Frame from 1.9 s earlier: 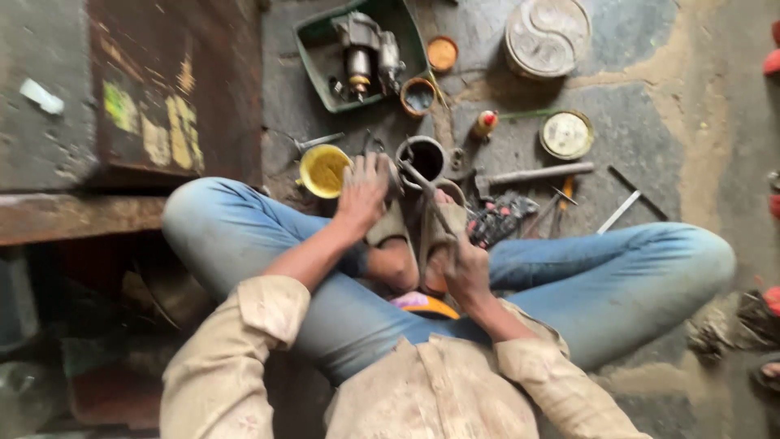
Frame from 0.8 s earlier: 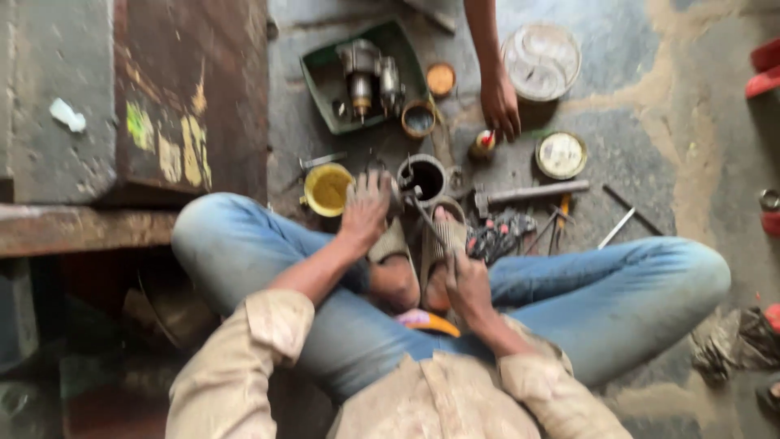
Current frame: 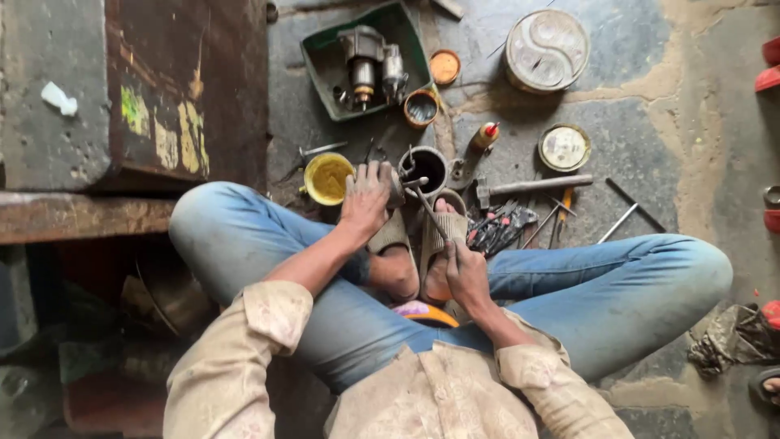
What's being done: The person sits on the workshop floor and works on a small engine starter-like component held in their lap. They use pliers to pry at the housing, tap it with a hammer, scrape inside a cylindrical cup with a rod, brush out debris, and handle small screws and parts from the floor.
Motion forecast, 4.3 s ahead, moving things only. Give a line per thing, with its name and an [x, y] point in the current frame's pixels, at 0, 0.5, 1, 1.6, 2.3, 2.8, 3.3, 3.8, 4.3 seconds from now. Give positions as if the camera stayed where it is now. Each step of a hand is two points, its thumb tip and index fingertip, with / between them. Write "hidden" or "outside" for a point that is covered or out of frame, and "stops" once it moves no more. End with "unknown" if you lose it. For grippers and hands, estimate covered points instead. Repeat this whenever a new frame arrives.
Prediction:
dark cylindrical starter motor housing: [385, 187] [361, 152] [347, 180] [343, 175] [365, 171] [398, 205] [385, 197] stops
slim T-shaped metal hammer: [434, 217] [532, 221] [510, 229] [508, 227] [507, 228] [549, 198] [466, 197] [449, 208] [441, 215]
left hand: [382, 208]/[385, 162] [385, 172]/[360, 125] [325, 173]/[352, 140] [302, 153]/[358, 145] [339, 145]/[380, 151] [397, 183]/[401, 199] [375, 179]/[385, 188] [376, 177]/[369, 179] [382, 175]/[377, 185]
right hand: [451, 243]/[450, 248] [513, 222]/[510, 220] [498, 212]/[487, 207] [497, 198]/[499, 199] [507, 209]/[489, 209] [539, 207]/[526, 208] [466, 225]/[466, 223] [460, 230]/[461, 239] [454, 236]/[459, 243]

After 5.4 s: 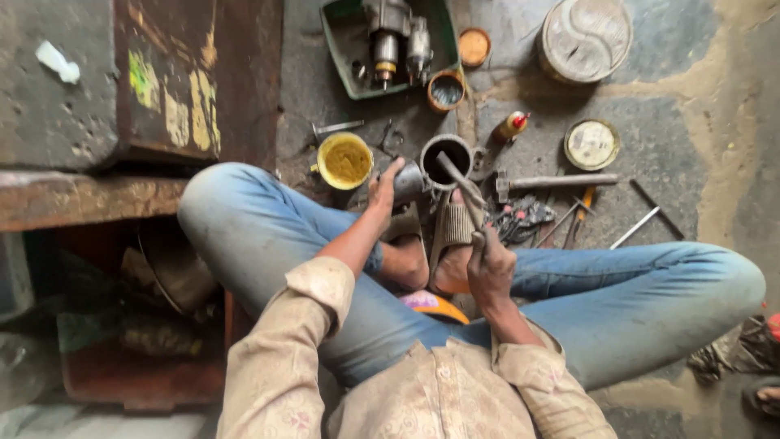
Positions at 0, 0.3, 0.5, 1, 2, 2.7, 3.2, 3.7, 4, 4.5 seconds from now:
dark cylindrical starter motor housing: [405, 183] [405, 183] [403, 183] [403, 183] [401, 185] [400, 186] [396, 179] [389, 181] [392, 156] [403, 157]
slim T-shaped metal hammer: [472, 210] [467, 210] [456, 211] [472, 211] [459, 207] [460, 208] [470, 214] [477, 209] [563, 196] [550, 238]
left hand: [399, 159]/[376, 165] [399, 157]/[380, 164] [399, 160]/[391, 169] [400, 158]/[384, 168] [398, 162]/[393, 172] [394, 161]/[393, 171] [387, 158]/[385, 165] [381, 155]/[378, 160] [372, 142]/[388, 139] [370, 135]/[389, 126]
right hand: [475, 230]/[477, 235] [475, 234]/[477, 227] [467, 234]/[469, 233] [473, 230]/[474, 229] [475, 232]/[478, 233] [469, 234]/[472, 236] [471, 233]/[472, 234] [479, 228]/[477, 230] [547, 214]/[535, 215] [528, 196]/[564, 212]

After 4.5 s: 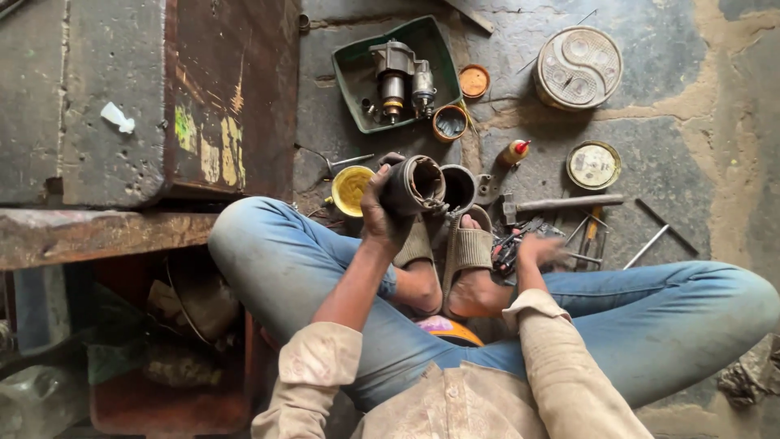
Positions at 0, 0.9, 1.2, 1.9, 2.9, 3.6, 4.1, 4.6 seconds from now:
dark cylindrical starter motor housing: [413, 185] [395, 173] [398, 174] [417, 180] [423, 184] [423, 186] [415, 192] [403, 195]
pliers with red and black handles: [509, 243] [519, 253] [569, 232] [479, 205] [466, 204] [476, 210] [464, 218] [440, 220]
left hand: [382, 167]/[399, 157] [363, 160]/[392, 149] [364, 160]/[394, 149] [391, 164]/[402, 150] [407, 164]/[416, 154] [405, 167]/[416, 154] [399, 173]/[403, 164] [382, 174]/[388, 167]
right hand: [536, 218]/[572, 233] [524, 231]/[554, 233] [561, 209]/[576, 219] [531, 221]/[532, 190] [528, 215]/[526, 184] [532, 222]/[558, 194] [516, 224]/[527, 193] [521, 229]/[513, 200]

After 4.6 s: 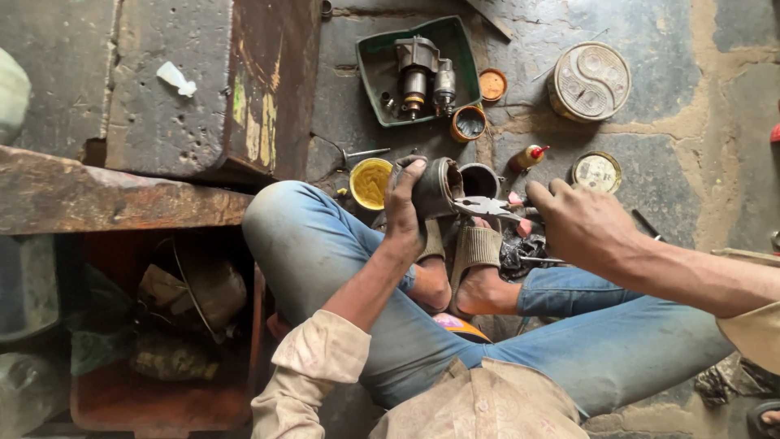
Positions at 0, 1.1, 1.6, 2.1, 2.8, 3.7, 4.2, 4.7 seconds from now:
dark cylindrical starter motor housing: [435, 188] [418, 157] [418, 159] [420, 159] [414, 160] [409, 161] [410, 162] [419, 160]
pliers with red and black handles: [503, 210] [469, 188] [466, 192] [489, 215] [447, 226] [436, 229] [437, 227] [481, 189]
left hand: [417, 165]/[422, 160] [394, 144]/[393, 135] [394, 149]/[390, 136] [394, 151]/[394, 135] [384, 148]/[390, 135] [378, 150]/[384, 140] [379, 152]/[383, 140] [387, 150]/[391, 138]
right hand: [551, 228]/[544, 200] [489, 202]/[455, 199] [482, 205]/[445, 205] [507, 210]/[466, 206] [469, 228]/[452, 246] [458, 230]/[446, 256] [459, 228]/[445, 251] [472, 226]/[490, 201]

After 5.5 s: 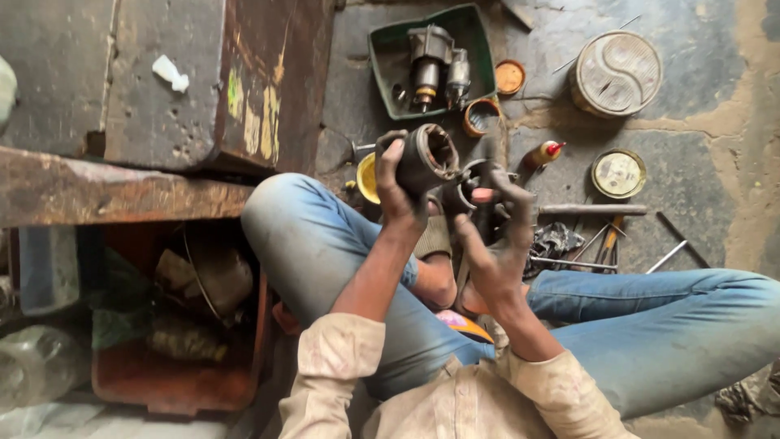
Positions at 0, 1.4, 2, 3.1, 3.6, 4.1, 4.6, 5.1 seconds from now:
dark cylindrical starter motor housing: [428, 159] [436, 143] [402, 138] [418, 142] [407, 158] [399, 158] [404, 154] [421, 143]
pliers with red and black handles: [487, 195] hidden [572, 258] stops
left hand: [396, 145]/[401, 135] [425, 154]/[442, 142] [358, 125]/[402, 103] [376, 122]/[413, 110] [362, 135]/[417, 119] [359, 136]/[416, 118] [364, 132]/[420, 117] [381, 116]/[416, 110]
right hand: [463, 216]/[495, 179] [563, 165]/[608, 157] outside outside [467, 154]/[471, 147] [487, 112]/[487, 102] outside outside

